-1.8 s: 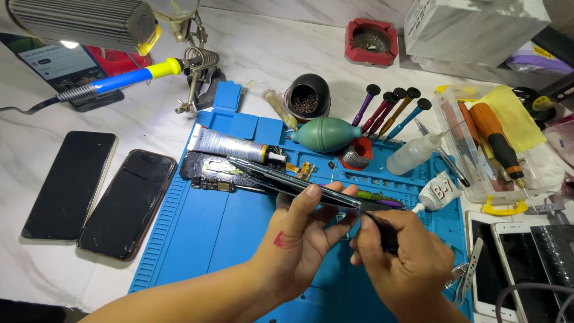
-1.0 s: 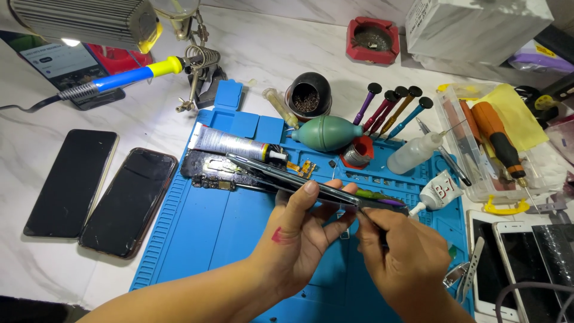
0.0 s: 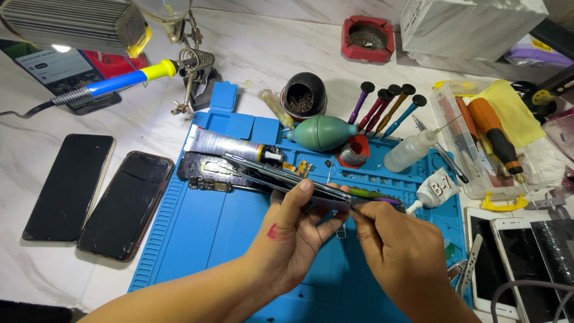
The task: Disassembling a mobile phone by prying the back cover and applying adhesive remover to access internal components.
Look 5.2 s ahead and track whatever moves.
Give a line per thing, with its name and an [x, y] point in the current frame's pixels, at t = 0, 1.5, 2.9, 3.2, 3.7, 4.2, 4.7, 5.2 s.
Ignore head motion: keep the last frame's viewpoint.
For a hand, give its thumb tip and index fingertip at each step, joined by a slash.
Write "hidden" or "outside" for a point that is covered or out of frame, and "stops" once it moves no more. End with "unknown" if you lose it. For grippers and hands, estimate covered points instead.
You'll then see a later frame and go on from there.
left hand: [309, 182]/[319, 186] [308, 181]/[307, 172] [315, 187]/[319, 187] [312, 185]/[330, 191] [311, 189]/[329, 189] [313, 189]/[332, 189] [312, 188]/[334, 190] [307, 183]/[322, 184]
right hand: [355, 220]/[359, 212] [351, 218]/[357, 211] [363, 221]/[363, 218] [360, 223]/[359, 213] [366, 222]/[359, 220] [364, 223]/[358, 221] [359, 230]/[359, 214] [355, 220]/[360, 209]

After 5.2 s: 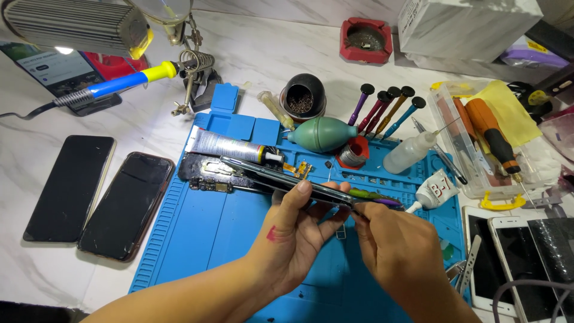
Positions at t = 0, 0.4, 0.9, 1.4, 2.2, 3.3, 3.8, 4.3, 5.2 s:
iridescent blue smartphone: [287, 184] [285, 181] [284, 181] [284, 181] [281, 178] [256, 131] [263, 152] stops
thin black plastic pry sheet: hidden hidden hidden hidden [359, 230] [318, 217] [339, 244] stops
clear needle-tip squeeze bottle: [410, 153] [410, 153] [410, 153] [410, 153] [410, 153] [395, 186] [394, 186] [401, 190] [398, 177]
left hand: [306, 184]/[321, 185] [308, 183]/[297, 166] [310, 186]/[290, 167] [311, 185]/[289, 169] [309, 179]/[288, 175] [271, 149]/[276, 111] [241, 140]/[279, 129] [241, 138]/[284, 130] [233, 142]/[277, 127]
right hand: [353, 220]/[358, 209] [353, 216]/[355, 212] [347, 218]/[349, 207] [345, 218]/[351, 206] [360, 219]/[360, 196] [378, 199]/[391, 175] [403, 199]/[368, 176] [413, 179]/[373, 177] [394, 189]/[394, 165]

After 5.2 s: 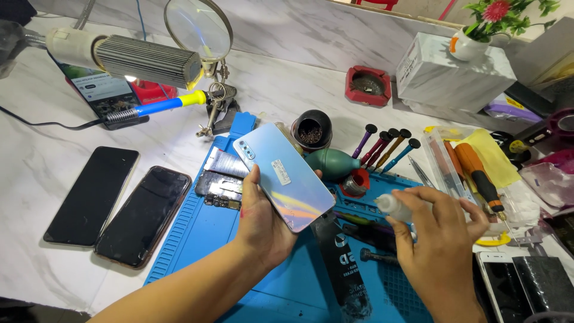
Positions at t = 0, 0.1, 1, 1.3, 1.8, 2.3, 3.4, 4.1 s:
iridescent blue smartphone: [283, 177] [285, 177] [292, 191] [290, 194] [288, 194] [290, 196] [296, 208] [290, 211]
thin black plastic pry sheet: [343, 265] [340, 262] [354, 268] [353, 260] [346, 254] [363, 261] hidden hidden
clear needle-tip squeeze bottle: [399, 208] [407, 198] [409, 192] stops
left hand: [256, 166]/[293, 156] [255, 168]/[290, 158] [312, 195]/[281, 176] [312, 200]/[272, 172] [311, 199]/[266, 173] [307, 197]/[281, 181] [325, 229]/[291, 172] [315, 234]/[290, 169]
right hand: [395, 218]/[396, 197] [394, 209]/[416, 189] [338, 254]/[345, 237] [339, 251]/[338, 248] [331, 255]/[337, 256] [343, 252]/[346, 241] [367, 258]/[366, 253] [382, 271]/[390, 270]

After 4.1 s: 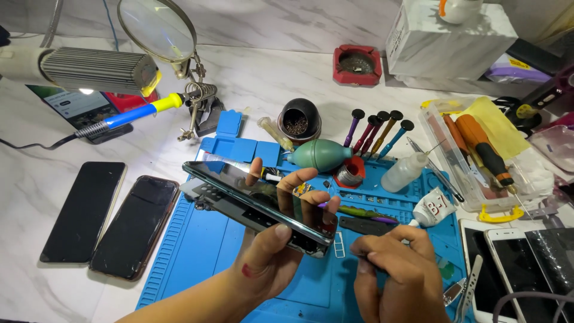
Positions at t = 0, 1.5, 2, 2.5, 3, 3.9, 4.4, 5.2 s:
iridescent blue smartphone: [260, 206] [253, 230] [261, 226] [266, 219] [278, 208] [276, 203] [282, 202] [283, 200]
thin black plastic pry sheet: hidden hidden hidden hidden hidden hidden [359, 249] [374, 253]
left hand: [287, 228]/[259, 162] [303, 265]/[235, 169] [306, 257]/[246, 166] [305, 246]/[260, 171] [305, 226]/[282, 172] [305, 222]/[277, 172] [297, 216]/[286, 177] [295, 211]/[288, 179]
right hand: [369, 258]/[375, 257] [348, 242]/[350, 247] [359, 248]/[352, 240] [356, 243]/[353, 239] [365, 238]/[357, 235] [352, 234]/[350, 233] [358, 239]/[353, 236] [348, 237]/[348, 237]

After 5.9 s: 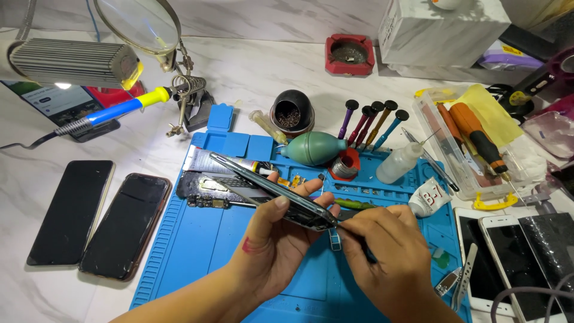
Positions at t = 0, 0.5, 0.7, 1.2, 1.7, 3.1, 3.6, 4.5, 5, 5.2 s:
iridescent blue smartphone: [272, 193] [261, 188] [260, 189] [260, 188] [264, 190] [267, 190] [272, 193] stops
thin black plastic pry sheet: [364, 247] [355, 248] [352, 248] [346, 244] [347, 247] hidden [363, 252] [355, 255] [350, 256] [350, 256]
left hand: [284, 200]/[278, 176] [277, 191]/[288, 193] [277, 190]/[290, 190] [276, 189]/[290, 191] [279, 193]/[291, 193] [282, 194]/[294, 198] [282, 193]/[303, 194] [273, 191]/[301, 194] stops
right hand: [342, 226]/[342, 228] [336, 229]/[340, 232] [333, 227]/[339, 228] [328, 227]/[338, 228] [328, 229]/[337, 227] [331, 233]/[335, 230] [337, 231]/[343, 232] [335, 234]/[344, 239] stops

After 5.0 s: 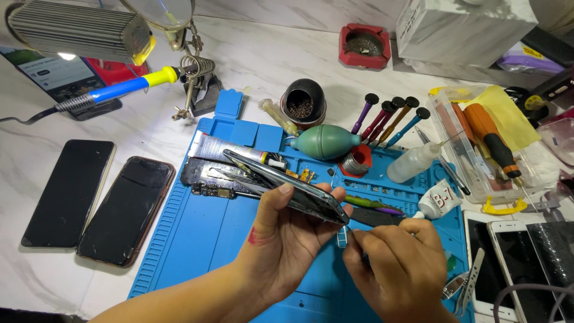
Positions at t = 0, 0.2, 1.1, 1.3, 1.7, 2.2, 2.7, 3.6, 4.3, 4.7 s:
iridescent blue smartphone: [284, 188] [284, 188] [280, 189] [280, 189] [280, 189] [280, 187] [282, 183] [284, 181] [310, 164] [303, 166]
thin black plastic pry sheet: [365, 257] [365, 257] [369, 251] [365, 245] [356, 240] [352, 236] [368, 242] [353, 229] [378, 234] [382, 246]
left hand: [289, 186]/[318, 189] [287, 187]/[316, 189] [299, 197]/[309, 183] [301, 201]/[287, 173] [304, 201]/[283, 175] [309, 201]/[290, 173] [304, 195]/[294, 177] [309, 184]/[293, 164] [322, 194]/[305, 160] [317, 191]/[301, 164]
right hand: [349, 232]/[359, 241] [349, 234]/[360, 241] [357, 229]/[359, 227] [351, 229]/[356, 226] [347, 230]/[352, 229] [346, 223]/[353, 240] [348, 231]/[349, 225] [344, 226]/[351, 229] [354, 229]/[376, 201] [397, 173]/[473, 125]

